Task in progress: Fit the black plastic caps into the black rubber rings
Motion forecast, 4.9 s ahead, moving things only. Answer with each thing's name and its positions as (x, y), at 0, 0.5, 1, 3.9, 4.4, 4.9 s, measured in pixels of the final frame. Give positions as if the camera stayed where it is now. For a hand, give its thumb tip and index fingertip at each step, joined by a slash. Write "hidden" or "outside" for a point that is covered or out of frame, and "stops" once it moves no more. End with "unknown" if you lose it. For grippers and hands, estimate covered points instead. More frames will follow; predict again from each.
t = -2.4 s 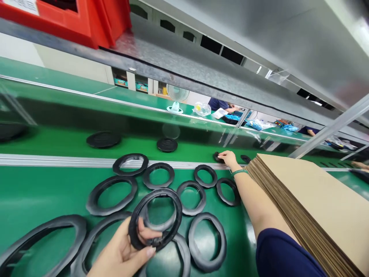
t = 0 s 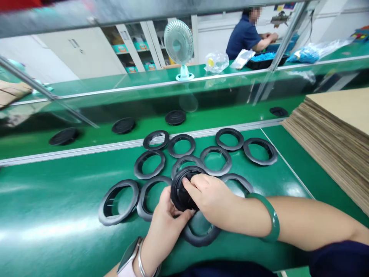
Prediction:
black rubber ring: (188, 189) (182, 202) (174, 218) (207, 121) stops
black plastic cap: (187, 191) (181, 204) (175, 219) (207, 120) stops
black rubber ring: (119, 202) (119, 202) (119, 202) (183, 182) (184, 179) (187, 180)
black plastic cap: (279, 112) hidden hidden (251, 107) (187, 182) (193, 182)

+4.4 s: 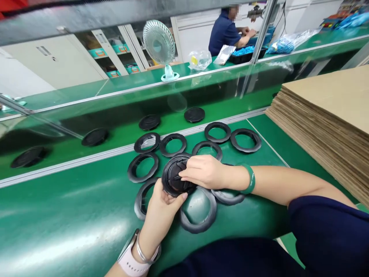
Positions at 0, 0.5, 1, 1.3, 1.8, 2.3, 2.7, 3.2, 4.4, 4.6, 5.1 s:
black rubber ring: (179, 175) (180, 176) (179, 178) (179, 178) (179, 179) (179, 180) (180, 182) (180, 181) (181, 185) (182, 186) (178, 188)
black plastic cap: (179, 175) (181, 177) (179, 178) (179, 178) (180, 179) (180, 180) (181, 183) (181, 181) (181, 185) (182, 186) (178, 188)
left hand: (187, 191)/(174, 176) (189, 193)/(176, 177) (188, 193)/(174, 177) (188, 193)/(174, 176) (188, 193)/(174, 178) (189, 195)/(175, 179) (190, 197)/(175, 180) (189, 197)/(173, 181) (189, 199)/(169, 178) (183, 194)/(171, 178) (174, 187)/(170, 179)
right hand: (182, 180)/(182, 177) (185, 180)/(187, 182) (186, 179)/(189, 181) (186, 178)/(188, 182) (184, 181)/(184, 181) (183, 182)/(184, 181) (184, 182)/(184, 182) (184, 184)/(179, 180) (183, 169)/(185, 166) (184, 172)/(188, 169) (178, 192)/(177, 171)

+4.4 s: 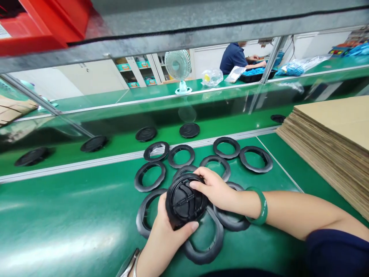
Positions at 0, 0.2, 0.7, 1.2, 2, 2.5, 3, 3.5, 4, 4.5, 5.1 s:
black rubber ring: (187, 200) (187, 201) (183, 202) (209, 129) (221, 124) stops
black plastic cap: (187, 200) (187, 201) (183, 203) (209, 128) (221, 123) stops
black rubber ring: (150, 176) (150, 176) (150, 176) (150, 176) hidden hidden (172, 185) (184, 188) (150, 167) (139, 184) (139, 184)
black rubber ring: (156, 152) (156, 152) (156, 152) (156, 152) (156, 152) (156, 152) (156, 152) (156, 152) (156, 152) (153, 145) (189, 177)
black plastic cap: (278, 119) (278, 119) (278, 119) (278, 119) (278, 119) (278, 119) (264, 122) (253, 124) (253, 124) (252, 124) (245, 113)
left hand: (194, 217)/(176, 191) (188, 211)/(177, 191) (181, 202)/(176, 191) (186, 206)/(183, 194) unknown
right hand: (190, 183)/(192, 180) (191, 186)/(195, 184) (184, 208)/(185, 184) (211, 134)/(213, 123) (262, 120)/(258, 118) (259, 118)/(263, 115) (264, 121)/(262, 120) (256, 125)/(255, 125) (252, 126)/(251, 125) (250, 125)/(250, 124) (242, 113)/(241, 113)

